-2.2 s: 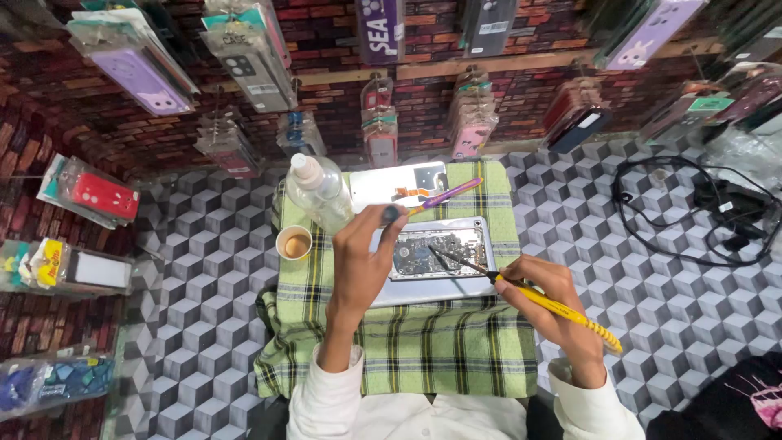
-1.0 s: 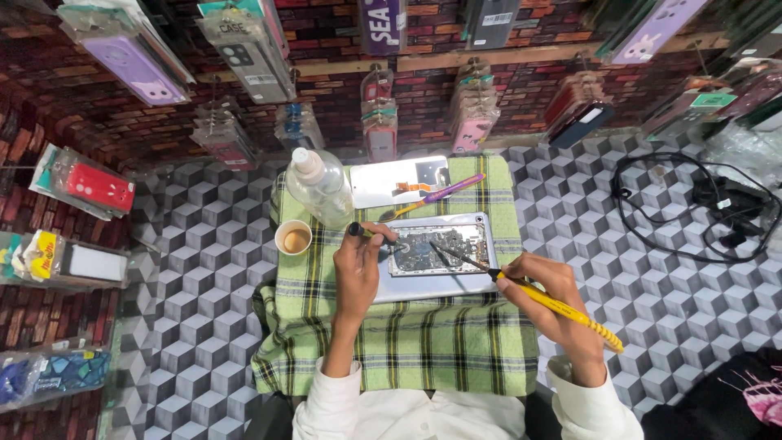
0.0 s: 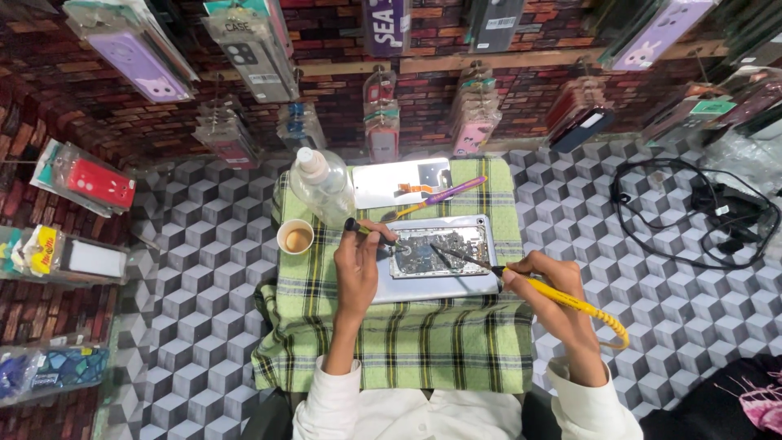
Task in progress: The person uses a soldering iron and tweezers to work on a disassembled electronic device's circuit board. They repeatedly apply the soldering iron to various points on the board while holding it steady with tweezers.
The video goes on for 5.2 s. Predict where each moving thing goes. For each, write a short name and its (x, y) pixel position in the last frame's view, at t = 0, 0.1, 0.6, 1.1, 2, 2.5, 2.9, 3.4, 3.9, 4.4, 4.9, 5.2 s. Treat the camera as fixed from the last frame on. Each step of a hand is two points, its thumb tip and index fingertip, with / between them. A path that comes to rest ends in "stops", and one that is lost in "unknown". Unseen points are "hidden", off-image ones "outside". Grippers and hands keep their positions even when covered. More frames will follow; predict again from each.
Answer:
yellow soldering iron: (539, 287) (543, 288) (547, 286) (544, 287) (543, 287) (545, 280) (545, 277) (543, 272) (557, 269) (548, 274) stops
right hand: (508, 275)/(513, 274) (512, 276)/(515, 273) (515, 276)/(519, 272) (512, 275)/(517, 275) (509, 279)/(517, 277) (517, 263)/(523, 282) (514, 262)/(524, 268) (512, 277)/(514, 258) (532, 263)/(530, 252) (524, 263)/(522, 259) (521, 267)/(516, 265) (524, 262)/(519, 270)

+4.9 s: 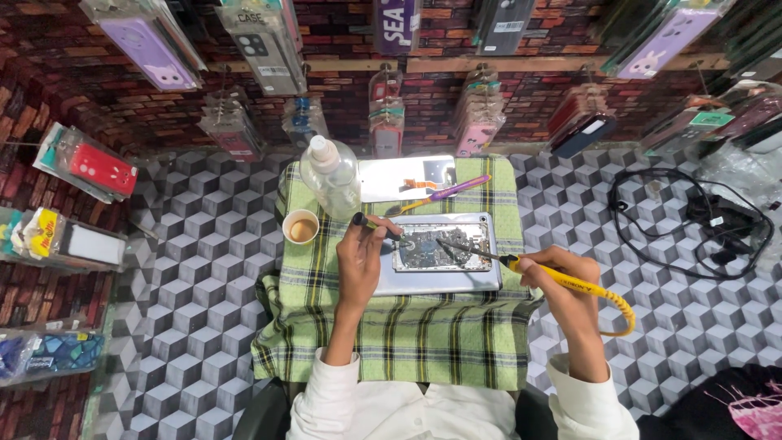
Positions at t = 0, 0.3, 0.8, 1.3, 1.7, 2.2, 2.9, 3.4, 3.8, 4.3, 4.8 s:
yellow soldering iron: (547, 271) (548, 271) (543, 276) (534, 290) (537, 285) (544, 282) stops
small black and green screwdriver-like tool: (381, 230) (382, 229) (382, 229) (382, 230) (382, 229) (382, 230) (397, 227) (397, 228) stops
left hand: (384, 228)/(389, 225) (384, 228)/(388, 225) (383, 227)/(390, 225) (383, 227)/(390, 224) (384, 227)/(389, 225) (384, 228)/(390, 225) (397, 226)/(400, 221) (401, 228)/(403, 223) stops
right hand: (526, 264)/(521, 261) (529, 258)/(523, 267) (520, 267)/(515, 266) (506, 278)/(511, 273) (509, 275)/(513, 267) (519, 273)/(521, 267) (521, 268)/(519, 270) (525, 265)/(521, 268) (521, 270)/(520, 270) stops

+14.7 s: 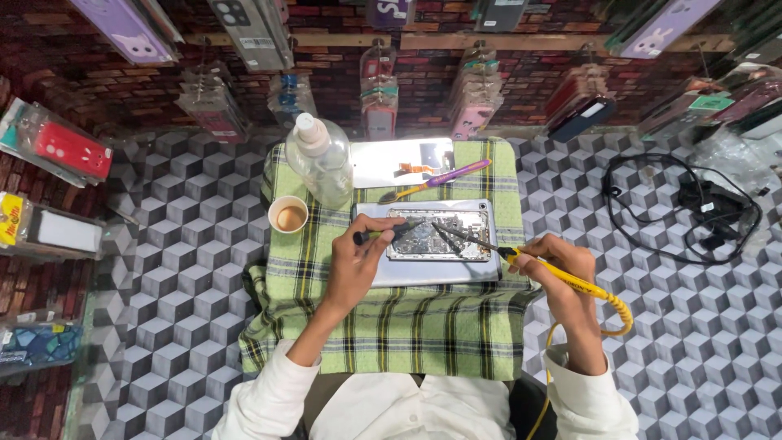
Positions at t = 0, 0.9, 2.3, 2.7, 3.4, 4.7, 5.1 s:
yellow soldering iron: (546, 266) (544, 266) (573, 269) (575, 265) (571, 271) (575, 272) (544, 278)
right hand: (523, 259)/(522, 260) (523, 261)/(520, 262) (554, 262)/(551, 260) (556, 258)/(552, 265) (546, 265)/(548, 270) (554, 263)/(549, 268) (522, 270)/(522, 263)

